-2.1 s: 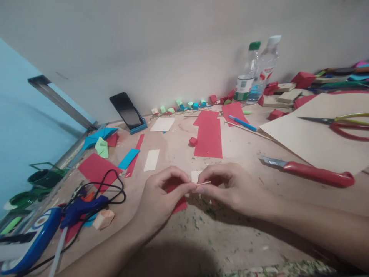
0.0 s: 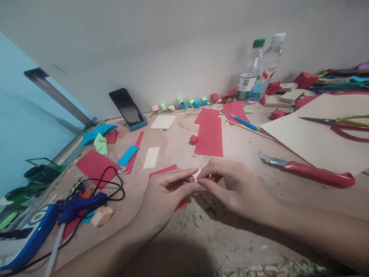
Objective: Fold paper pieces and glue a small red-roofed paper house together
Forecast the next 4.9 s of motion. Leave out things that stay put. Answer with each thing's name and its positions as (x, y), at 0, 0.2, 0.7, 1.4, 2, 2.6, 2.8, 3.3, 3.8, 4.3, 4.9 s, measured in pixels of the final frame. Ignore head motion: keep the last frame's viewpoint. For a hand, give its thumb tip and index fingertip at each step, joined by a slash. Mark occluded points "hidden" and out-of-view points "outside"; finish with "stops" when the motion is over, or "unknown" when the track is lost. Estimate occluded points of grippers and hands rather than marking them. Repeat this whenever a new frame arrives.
small folded peach paper strip: (197, 175) (196, 180) (196, 178) (195, 178) (196, 177) (197, 182) (201, 188) (196, 188) (196, 185) (200, 180) (198, 180)
left hand: (200, 184)/(200, 172) (200, 187)/(196, 181) (193, 181)/(200, 178) (196, 180)/(197, 176) (195, 181)/(197, 178) (196, 184)/(198, 180) (197, 181)/(195, 177) (194, 176)/(190, 172) (196, 178)/(188, 174) (198, 179)/(193, 173) (194, 181)/(196, 163)
right hand: (201, 178)/(199, 185) (202, 180)/(199, 186) (200, 179)/(195, 185) (197, 177)/(198, 186) (196, 179)/(204, 190) (193, 182)/(202, 197) (190, 188)/(206, 199) (201, 181)/(201, 191) (198, 186)/(196, 192) (197, 181)/(198, 187) (195, 181)/(200, 187)

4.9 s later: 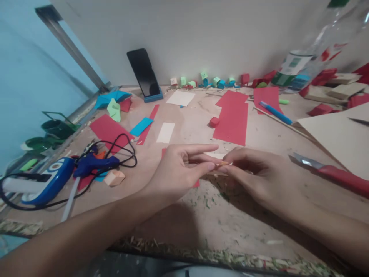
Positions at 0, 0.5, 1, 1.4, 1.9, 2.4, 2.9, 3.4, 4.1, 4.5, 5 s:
small folded peach paper strip: (222, 164) (218, 165) (219, 166) (221, 165) (218, 169) (213, 168) (220, 174) (223, 177) (221, 173) (216, 167) (219, 167)
left hand: (217, 164)/(221, 146) (225, 167)/(221, 151) (221, 160)/(218, 150) (220, 165)/(225, 168) (222, 179)/(228, 176) (220, 170)/(220, 171) (224, 169)/(223, 168) (227, 172)/(220, 171) (223, 166)/(219, 168) (216, 162)/(215, 169) (217, 171)/(222, 173)
right hand: (219, 164)/(223, 171) (217, 163)/(225, 171) (214, 166)/(212, 172) (217, 167)/(217, 174) (214, 180)/(221, 189) (215, 173)/(221, 179) (219, 176)/(223, 178) (220, 172)/(219, 180) (219, 168)/(214, 176) (217, 170)/(215, 173) (222, 166)/(217, 171)

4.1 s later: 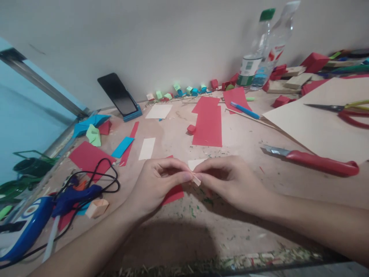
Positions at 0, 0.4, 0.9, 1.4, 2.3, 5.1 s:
small folded peach paper strip: (195, 179) (191, 175) (193, 175) (194, 178) (195, 170) (187, 167)
left hand: (196, 172)/(193, 175) (190, 170)/(190, 177) (192, 179)/(195, 180) (195, 179)/(195, 178) (193, 174)/(195, 168) unknown
right hand: (193, 175)/(191, 184) (191, 178)/(192, 180) (197, 172)/(193, 178) (196, 175)/(193, 181) (195, 172)/(194, 176) (189, 173)/(192, 172)

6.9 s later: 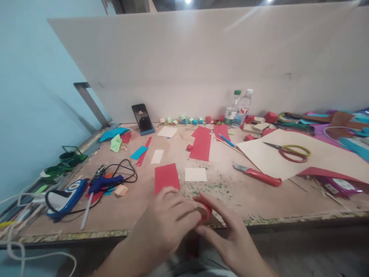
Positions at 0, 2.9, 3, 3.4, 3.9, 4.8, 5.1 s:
long red paper rectangle: (201, 210) (193, 200) (192, 200) (195, 197) (197, 192) stops
right hand: (198, 224)/(198, 194) (217, 188)/(215, 180) (217, 188)/(215, 180) (220, 187)/(217, 182) (223, 184)/(219, 182) (213, 196)/(206, 196) (213, 197)/(207, 197)

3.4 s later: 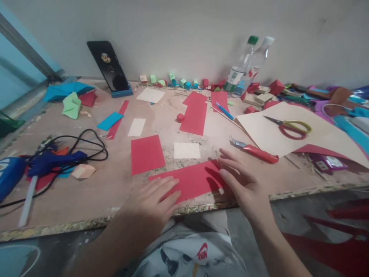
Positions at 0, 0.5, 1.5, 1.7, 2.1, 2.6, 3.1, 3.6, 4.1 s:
long red paper rectangle: (189, 182) (193, 175) (189, 174) (191, 174) (191, 174) (191, 174) (191, 174) (191, 174) (196, 172)
left hand: (175, 199)/(179, 194) (176, 200)/(182, 191) (169, 197)/(175, 181) (168, 197)/(177, 184) (174, 185)/(181, 179) (178, 194)/(186, 176) (177, 188)/(181, 180) (172, 180)/(182, 179) (189, 203)/(192, 183)
right hand: (221, 169)/(217, 162) (226, 165)/(220, 163) (211, 179)/(202, 178) (211, 179)/(203, 179) (211, 178)/(203, 179) (208, 179)/(201, 178) (207, 179)/(201, 178) (207, 179)/(200, 176) (259, 157)/(257, 150)

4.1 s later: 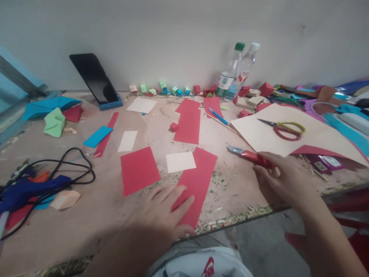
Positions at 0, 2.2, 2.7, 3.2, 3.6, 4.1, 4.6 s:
long red paper rectangle: (194, 187) (210, 178) (210, 178) (210, 178) (210, 178) (210, 178) (204, 183)
red utility knife: (255, 158) (221, 167) (223, 166) (225, 164) (235, 166) (250, 167) (255, 156)
right hand: (257, 162)/(255, 155) (224, 171)/(214, 166) (227, 170)/(216, 164) (229, 168)/(219, 166) (239, 172)/(228, 166) (257, 172)/(244, 165) (257, 161)/(250, 154)

